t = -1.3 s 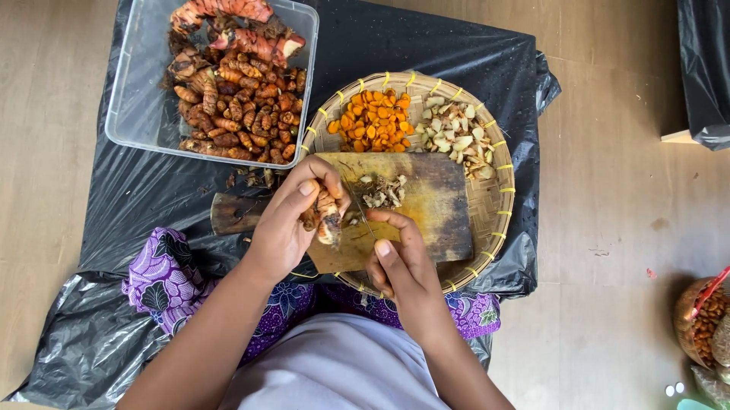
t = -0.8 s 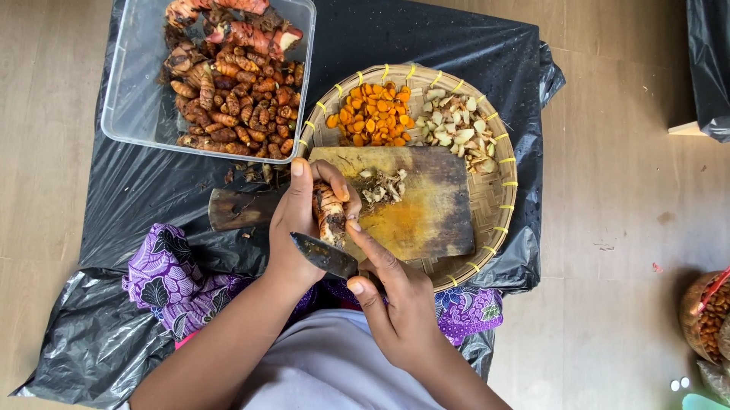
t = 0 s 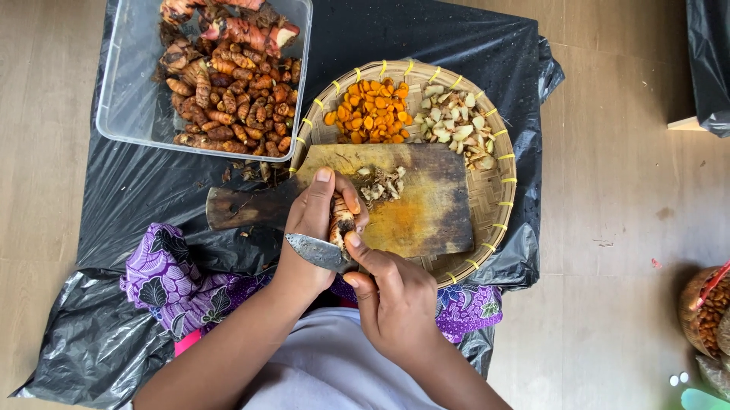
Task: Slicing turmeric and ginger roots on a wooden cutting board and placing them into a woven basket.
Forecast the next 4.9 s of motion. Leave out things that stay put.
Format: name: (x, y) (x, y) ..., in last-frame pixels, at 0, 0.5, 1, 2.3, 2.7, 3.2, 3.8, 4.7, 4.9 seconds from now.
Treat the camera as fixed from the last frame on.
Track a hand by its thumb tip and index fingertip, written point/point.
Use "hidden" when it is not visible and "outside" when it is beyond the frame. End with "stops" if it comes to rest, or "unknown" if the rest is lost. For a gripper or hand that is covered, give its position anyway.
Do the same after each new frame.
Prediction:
knobby reddish-brown ginger root piece: (340, 220) (340, 213) (317, 205) (332, 208) (326, 217) (342, 217) (328, 198) (329, 201) (335, 202)
small dark-bladed knife: (325, 256) (351, 243) (365, 208) (343, 245) (329, 256) (345, 239) (339, 227) (332, 242) (341, 230)
left hand: (322, 174)/(350, 209) (316, 165)/(344, 195) (297, 149)/(333, 177) (337, 240)/(344, 179) (335, 231)/(343, 189) (340, 231)/(353, 204) (316, 198)/(339, 180) (320, 171)/(351, 196) (322, 173)/(353, 196)
right hand: (348, 270)/(356, 238) (364, 258)/(352, 238) (383, 222)/(376, 188) (364, 272)/(364, 215) (356, 280)/(356, 228) (361, 269)/(367, 230) (357, 251)/(347, 203) (351, 264)/(346, 209) (358, 255)/(351, 206)

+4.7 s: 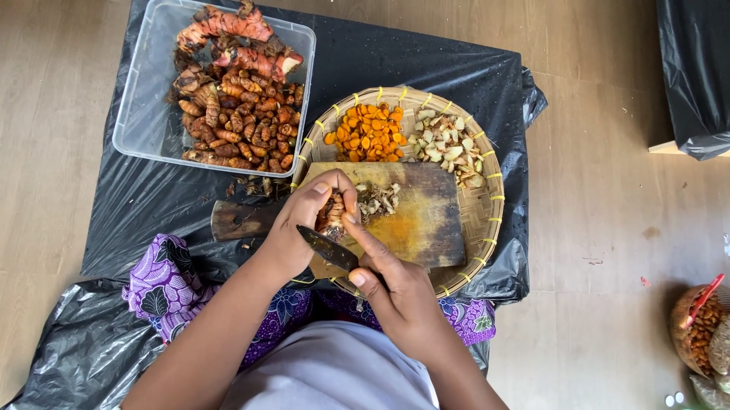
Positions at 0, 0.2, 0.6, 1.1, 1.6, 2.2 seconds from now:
knobby reddish-brown ginger root piece: (332, 213) (338, 214) (347, 223) (326, 202) (321, 199) (272, 196)
small dark-bladed knife: (334, 252) (342, 241) (357, 214) (365, 213) (366, 214) (421, 211)
left hand: (324, 185)/(352, 209) (326, 187)/(354, 209) (326, 192)/(349, 194) (306, 197)/(334, 182) (323, 222)/(333, 179) (274, 229)/(279, 185)
right hand: (352, 272)/(347, 221) (358, 265)/(352, 218) (368, 242)/(359, 216) (385, 240)/(371, 209) (389, 241)/(375, 219) (425, 237)/(432, 224)

